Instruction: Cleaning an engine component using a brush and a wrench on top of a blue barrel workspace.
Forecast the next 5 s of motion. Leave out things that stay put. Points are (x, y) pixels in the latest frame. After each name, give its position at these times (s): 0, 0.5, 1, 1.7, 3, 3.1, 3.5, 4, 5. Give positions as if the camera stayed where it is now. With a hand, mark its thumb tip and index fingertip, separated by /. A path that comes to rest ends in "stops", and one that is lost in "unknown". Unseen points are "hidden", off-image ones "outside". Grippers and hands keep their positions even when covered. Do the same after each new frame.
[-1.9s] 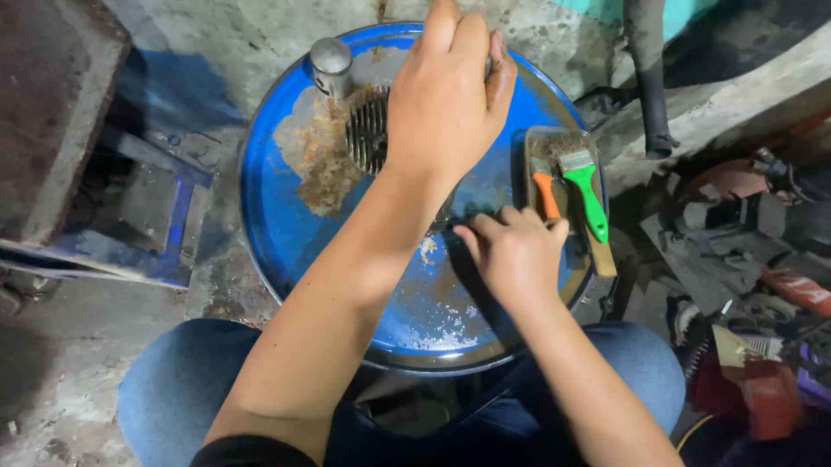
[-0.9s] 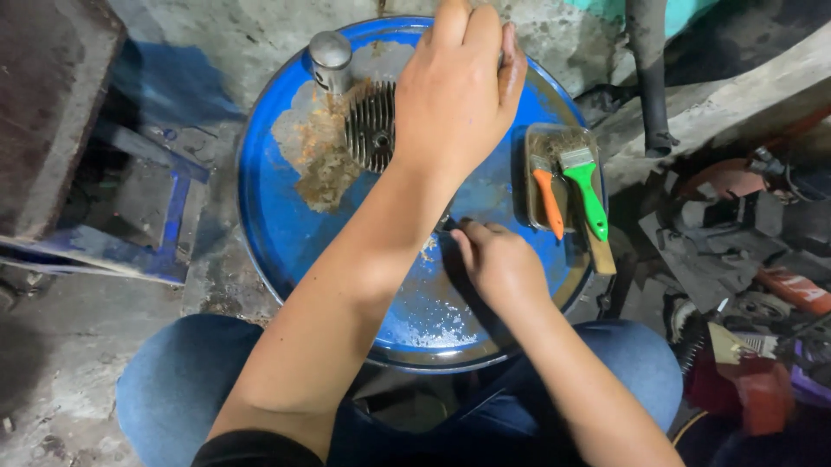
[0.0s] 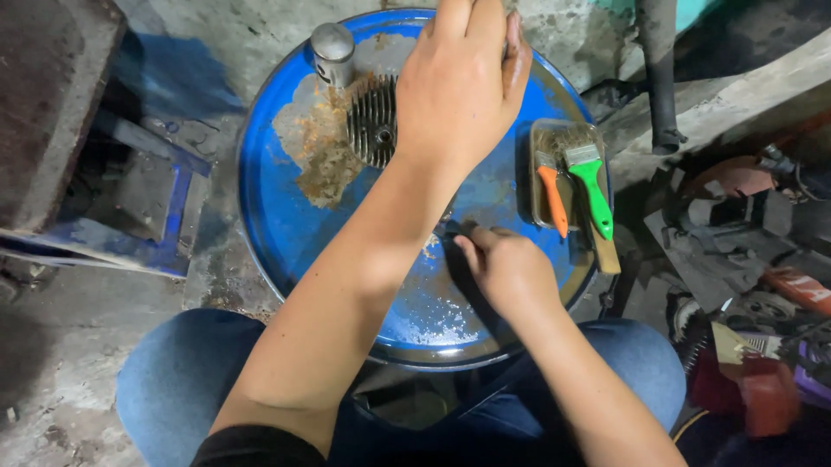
green-handled paintbrush: (588, 179) (588, 179) (588, 179) (588, 179) (588, 179) (595, 175) (626, 161) (635, 153) (615, 186)
bent metal kick-start lever: (447, 215) hidden hidden hidden (466, 188) (467, 194) (469, 180) (471, 200) (471, 186)
dark metal wrench: (460, 228) (452, 225) (456, 219) (464, 227) (594, 195) stops
left hand: (510, 26)/(504, 17) (514, 25)/(507, 19) (518, 28)/(502, 39) (523, 25)/(506, 34) (505, 58)/(488, 77) (507, 60)/(493, 74) (488, 56)/(468, 81) (512, 66)/(494, 85) (512, 61)/(485, 85)
right hand: (461, 242)/(472, 249) (453, 237)/(463, 240) (451, 228)/(461, 239) (465, 241)/(478, 252) (594, 194)/(619, 186) (585, 202)/(609, 202) (653, 174)/(659, 171) (642, 153)/(628, 149) (647, 194)/(621, 179)

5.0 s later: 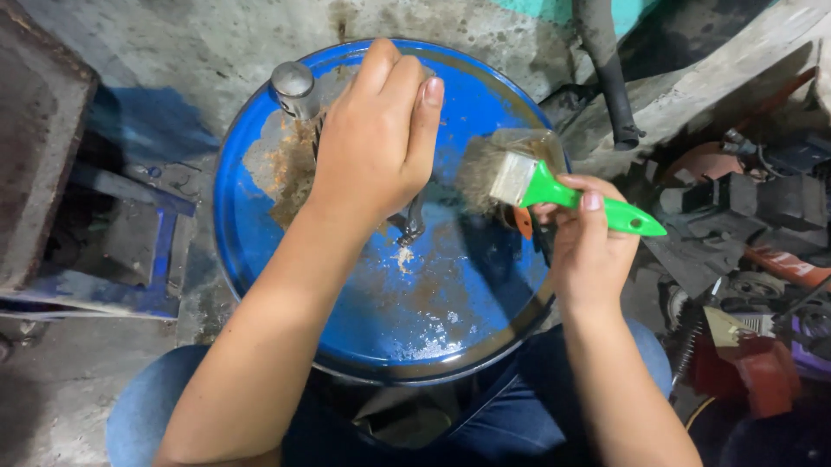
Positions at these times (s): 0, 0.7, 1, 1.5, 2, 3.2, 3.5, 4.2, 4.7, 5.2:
green-handled paintbrush: (552, 191) (514, 181) (487, 215) (480, 222) (474, 232) (456, 244) (489, 230) (494, 213) (474, 223) (478, 229)
bent metal kick-start lever: (415, 205) (410, 204) (410, 198) (411, 191) (410, 188) (395, 167) (403, 174) (415, 178) (400, 168) (400, 168)
left hand: (432, 88)/(417, 110) (428, 92)/(402, 112) (425, 92)/(399, 113) (418, 88)/(407, 102) (414, 89)/(394, 103) (386, 79)/(367, 101) (402, 89)/(380, 110) (416, 103)/(388, 124) (394, 97)/(372, 118) (386, 94)/(367, 111)
right hand: (590, 193)/(567, 182) (555, 189)/(532, 174) (514, 203)/(495, 208) (499, 213)/(483, 221) (484, 230)/(475, 226) (469, 259)/(460, 243) (519, 246)/(500, 224) (524, 206)/(503, 207) (491, 207)/(476, 221) (493, 216)/(481, 225)

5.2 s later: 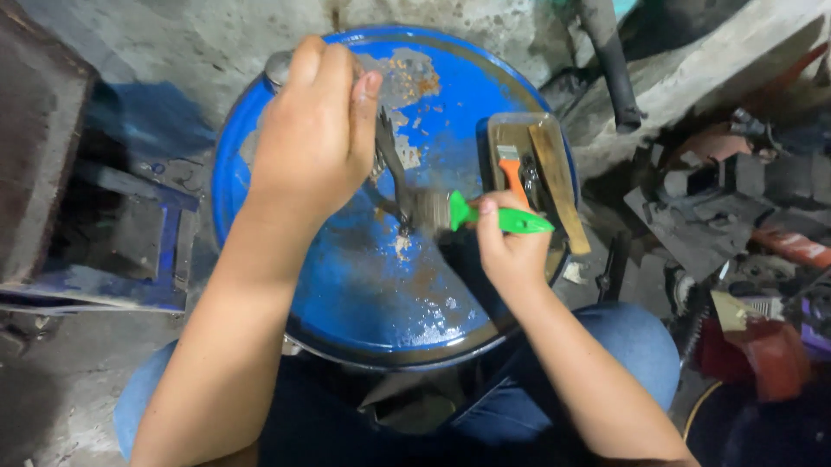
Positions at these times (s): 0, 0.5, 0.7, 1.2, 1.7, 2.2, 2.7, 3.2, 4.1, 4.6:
green-handled paintbrush: (471, 214) (456, 221) (472, 215) (462, 212) (466, 209) (487, 193) (544, 134) (540, 163) (413, 192) (380, 194)
bent metal kick-start lever: (388, 153) (389, 156) (387, 153) (394, 158) (394, 157) (397, 158) (359, 148) (346, 154) (307, 140) (266, 134)
left hand: (370, 78)/(353, 96) (366, 77)/(349, 98) (372, 80)/(352, 94) (384, 86)/(361, 99) (388, 85)/(361, 99) (396, 90)/(362, 103) (337, 145)/(349, 101) (333, 152)/(348, 126) (275, 142)/(297, 133) (290, 114)/(287, 147)
right hand: (487, 202)/(476, 212) (465, 213)/(461, 226) (488, 207)/(474, 207) (470, 206)/(464, 213) (478, 196)/(467, 203) (498, 178)/(489, 193) (545, 121)/(552, 145) (583, 152)/(556, 154) (423, 196)/(416, 184) (379, 212)/(384, 200)

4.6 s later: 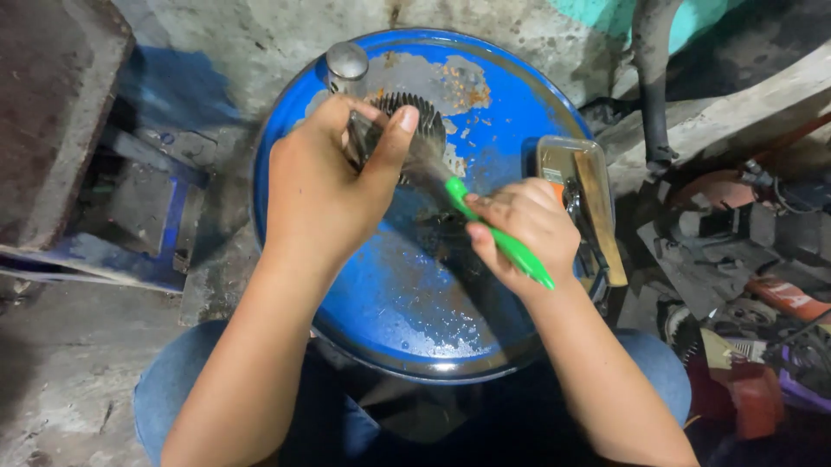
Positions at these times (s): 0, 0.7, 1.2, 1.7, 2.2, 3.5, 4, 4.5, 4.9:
green-handled paintbrush: (470, 208) (506, 216) (483, 236) (491, 223) (515, 209) (530, 200) (512, 200) (497, 211) (506, 207)
bent metal kick-start lever: (374, 134) (406, 194) (406, 243) (398, 256) (407, 250) (424, 223) stops
left hand: (410, 118)/(386, 148) (389, 161)/(347, 190) (379, 291)/(368, 269) (355, 315)/(371, 288) (359, 314)/(365, 286) (407, 255)/(410, 241) (415, 246)/(407, 246) (415, 245)/(410, 248) (416, 241)/(415, 243)
right hand: (473, 227)/(467, 213) (519, 209)/(508, 209) (503, 225)/(489, 228) (501, 217)/(492, 217) (521, 205)/(518, 202) (531, 194)/(532, 194) (521, 197)/(513, 198) (502, 206)/(495, 206) (514, 204)/(505, 199)

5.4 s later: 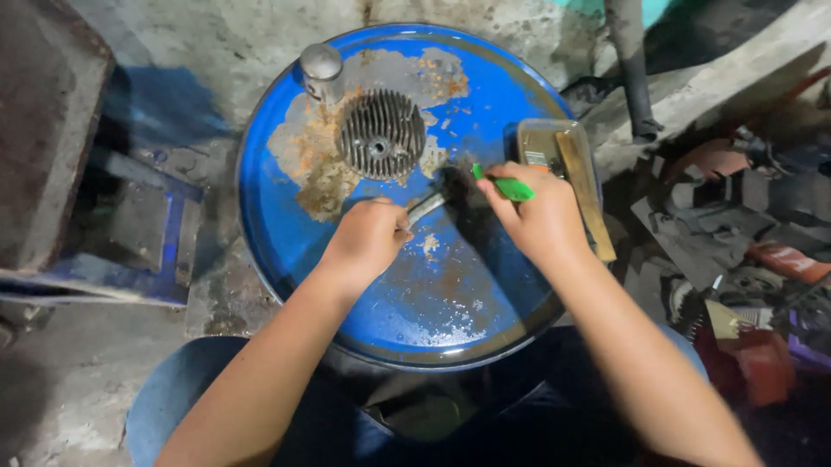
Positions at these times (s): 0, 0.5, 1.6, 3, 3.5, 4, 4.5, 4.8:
green-handled paintbrush: (488, 179) (493, 174) (489, 184) (503, 164) (510, 142) (503, 147) (495, 147) (496, 146)
right hand: (484, 185)/(488, 174) (494, 178)/(491, 170) (492, 187)/(490, 185) (512, 150)/(502, 154) (514, 141)/(509, 134) (504, 153)/(504, 144) (494, 151)/(495, 142) (497, 149)/(499, 141)

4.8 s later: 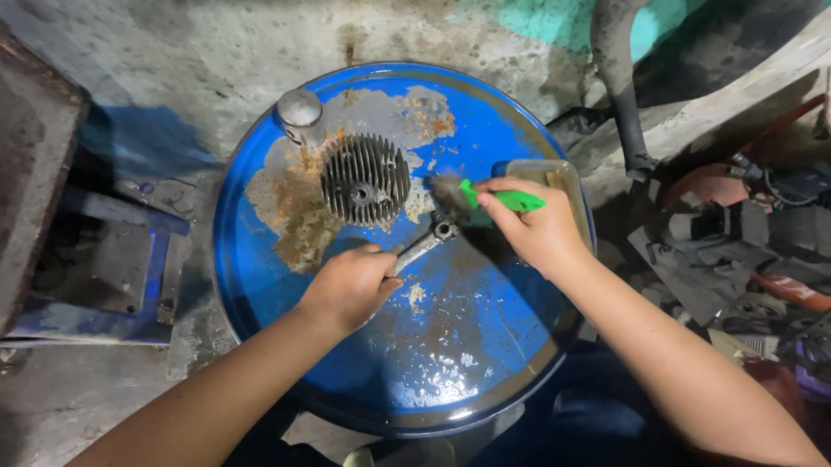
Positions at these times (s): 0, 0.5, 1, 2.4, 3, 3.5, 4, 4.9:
green-handled paintbrush: (480, 196) (489, 196) (474, 221) (524, 203) (505, 227) (499, 255) (539, 226) (593, 182)
bent metal kick-start lever: (404, 259) (403, 260) (402, 259) (399, 242) (421, 225) (431, 232) (446, 233) (441, 233)
left hand: (394, 282)/(381, 286) (394, 283)/(380, 287) (392, 281)/(380, 287) (380, 273)/(379, 262) (413, 244)/(412, 230) (432, 251)/(425, 227) (437, 260)/(431, 237) (431, 253)/(419, 268)
right hand: (481, 200)/(483, 191) (489, 191)/(488, 189) (480, 218)/(474, 220) (540, 195)/(523, 194) (507, 245)/(499, 226) (486, 282)/(489, 257) (540, 264)/(540, 234) (611, 165)/(596, 174)

